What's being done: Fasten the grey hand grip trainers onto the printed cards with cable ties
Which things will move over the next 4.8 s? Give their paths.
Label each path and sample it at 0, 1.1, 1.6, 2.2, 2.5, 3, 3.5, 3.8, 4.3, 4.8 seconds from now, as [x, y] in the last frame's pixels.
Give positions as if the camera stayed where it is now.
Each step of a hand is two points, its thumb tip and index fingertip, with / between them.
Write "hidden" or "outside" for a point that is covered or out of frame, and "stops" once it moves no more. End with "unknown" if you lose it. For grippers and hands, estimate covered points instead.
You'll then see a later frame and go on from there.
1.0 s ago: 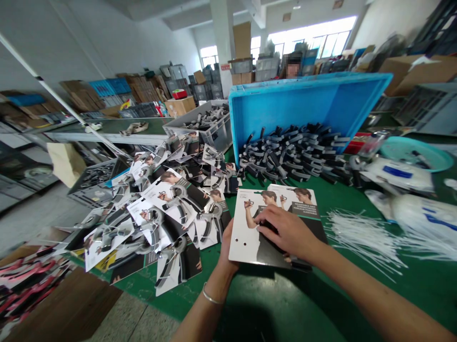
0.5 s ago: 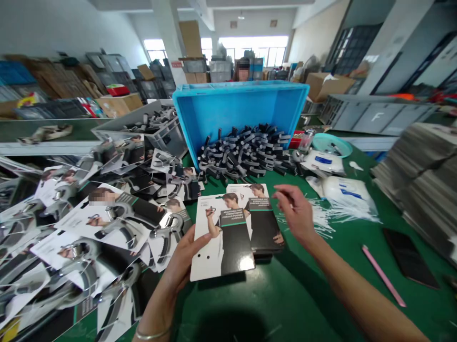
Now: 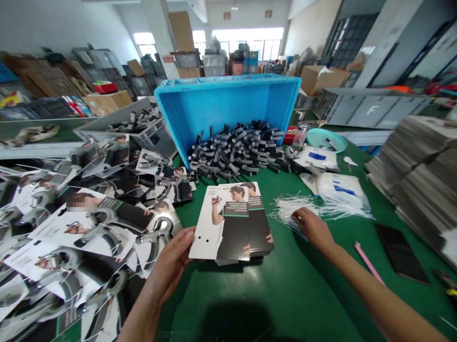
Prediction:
printed backing card: [221, 223] [212, 248] [214, 248] [218, 246] [216, 247] [217, 248] [217, 249] [217, 248] [214, 252] [224, 223]
white cable tie: [293, 218] [181, 232] [173, 235] [176, 232] [172, 236] [179, 237] [179, 243] [178, 243] [163, 232] [179, 232]
left hand: [199, 232]/[203, 227] [172, 225]/[187, 226] [193, 234]/[192, 223] [189, 242]/[186, 239] [195, 269]/[197, 261] [197, 237]/[201, 229] [195, 238]/[196, 228] [197, 239]/[198, 230] [182, 227]/[186, 219] [205, 240]/[206, 229]
right hand: [292, 217]/[292, 220] [208, 222]/[209, 225] [208, 222]/[204, 226] [204, 222]/[202, 222] [195, 223]/[196, 225] [197, 223]/[191, 226] [196, 232]/[195, 231] [195, 233]/[195, 231] [191, 232]/[192, 234] [249, 171]/[249, 169]

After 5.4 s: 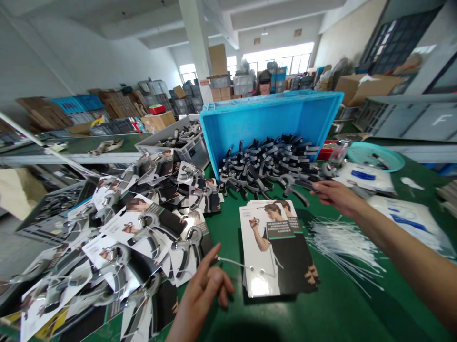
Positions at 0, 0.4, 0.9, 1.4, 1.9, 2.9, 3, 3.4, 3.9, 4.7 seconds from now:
grey hand grip trainer: [294, 185] [276, 228] [281, 256] [279, 258] [276, 256] [274, 258] [275, 257] [276, 255] [272, 257] [279, 256]
white cable tie: [274, 256] [274, 256] [274, 256] [280, 247] [273, 238] [270, 243] [270, 239] [271, 246] hidden hidden
white cable tie: [234, 263] [234, 263] [234, 263] [234, 263] [234, 263] [234, 263] [234, 263] [234, 263] [240, 267] [273, 281]
left hand: [222, 268]/[219, 244] [244, 236]/[247, 214] [248, 237]/[256, 231] [270, 236]/[274, 235] [269, 234]/[274, 232] [270, 232]/[269, 237] [273, 236]/[272, 242] [287, 303]/[293, 299] [264, 285]/[237, 248] [269, 276]/[273, 274]
right hand: [309, 182]/[308, 193] [313, 239]/[311, 240] [314, 264]/[308, 253] [279, 246]/[281, 250] [276, 245]/[277, 252] [276, 240]/[272, 237] [277, 240]/[270, 232] [282, 241]/[275, 234] [277, 281]/[277, 283] [277, 273]/[278, 275]

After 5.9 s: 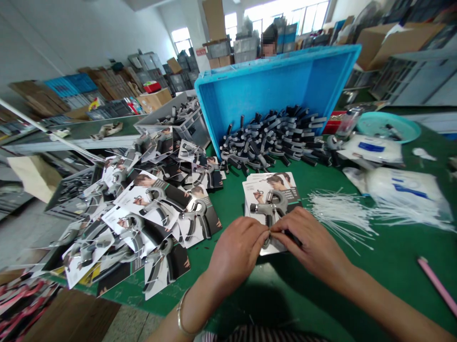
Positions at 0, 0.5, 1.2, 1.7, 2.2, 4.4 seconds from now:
printed backing card: [273, 217] [273, 217] [145, 140] [194, 155] stops
printed backing card: hidden hidden [275, 209] [275, 209] [270, 205] [249, 226]
grey hand grip trainer: [273, 212] [271, 210] [148, 136] [192, 153] stops
white cable tie: hidden hidden hidden hidden [334, 216] [241, 215]
left hand: [268, 236]/[270, 237] [265, 234]/[268, 234] [123, 153]/[123, 152] [235, 197]/[234, 189] [252, 203]/[247, 194] [233, 228]/[232, 221]

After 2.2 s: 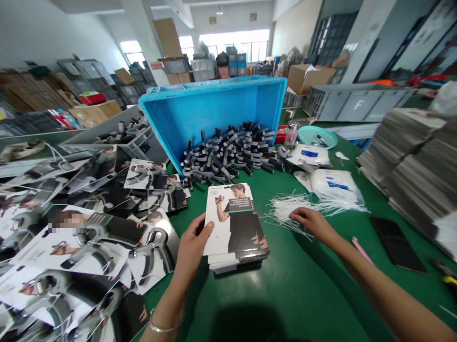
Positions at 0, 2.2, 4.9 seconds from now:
printed backing card: [233, 219] [212, 248] [200, 245]
white cable tie: [290, 218] [200, 240] [198, 243]
left hand: [213, 222]/[209, 213] [195, 255]/[194, 246] unknown
right hand: [290, 215]/[291, 220] [205, 236]/[204, 238] [203, 243]/[201, 242]

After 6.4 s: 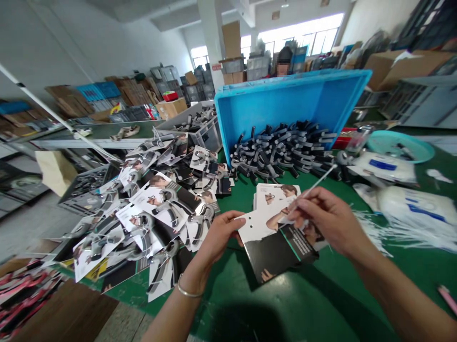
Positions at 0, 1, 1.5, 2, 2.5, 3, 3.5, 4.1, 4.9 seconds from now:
printed backing card: [277, 242] [271, 237] [271, 238] [269, 238] [269, 238] [269, 240] [269, 240] [268, 239] [274, 241]
white cable tie: [313, 187] [247, 205] [246, 204] [243, 217] [245, 218] [245, 221] [245, 221] [241, 203] [237, 208]
left hand: [248, 220]/[250, 219] [240, 224]/[244, 220] [244, 225]/[243, 221] [239, 253]/[246, 248] [244, 229]/[249, 222] [245, 233]/[248, 223] [245, 233]/[248, 227] [225, 226]/[227, 216] [241, 218]/[245, 219]
right hand: [301, 200]/[301, 203] [242, 215]/[243, 217] [242, 212]/[245, 215] [242, 214]/[243, 217] [246, 211]/[242, 214] [247, 217]/[240, 219] [245, 217]/[239, 218] [241, 230]/[241, 227] [243, 234]/[244, 234]

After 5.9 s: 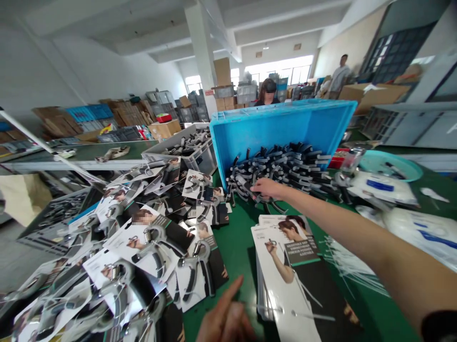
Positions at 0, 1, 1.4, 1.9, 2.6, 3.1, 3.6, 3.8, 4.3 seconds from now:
grey hand grip trainer: [258, 193] [299, 284] [302, 285] [299, 286] [302, 289] [300, 292] [294, 285] stops
white cable tie: [308, 293] [284, 257] [292, 259] [292, 263] [297, 270] [297, 280] hidden hidden hidden
white cable tie: [293, 314] [293, 314] [293, 314] [293, 314] [293, 314] [293, 314] [275, 323] [290, 319] [294, 325]
right hand: [247, 188]/[251, 193] [313, 295]/[308, 297] [300, 266]/[302, 274] [300, 278]/[302, 288] [302, 266]/[295, 266] [310, 279]/[301, 273] [308, 332]/[297, 331] [300, 319]/[288, 307] [300, 324]/[300, 326]

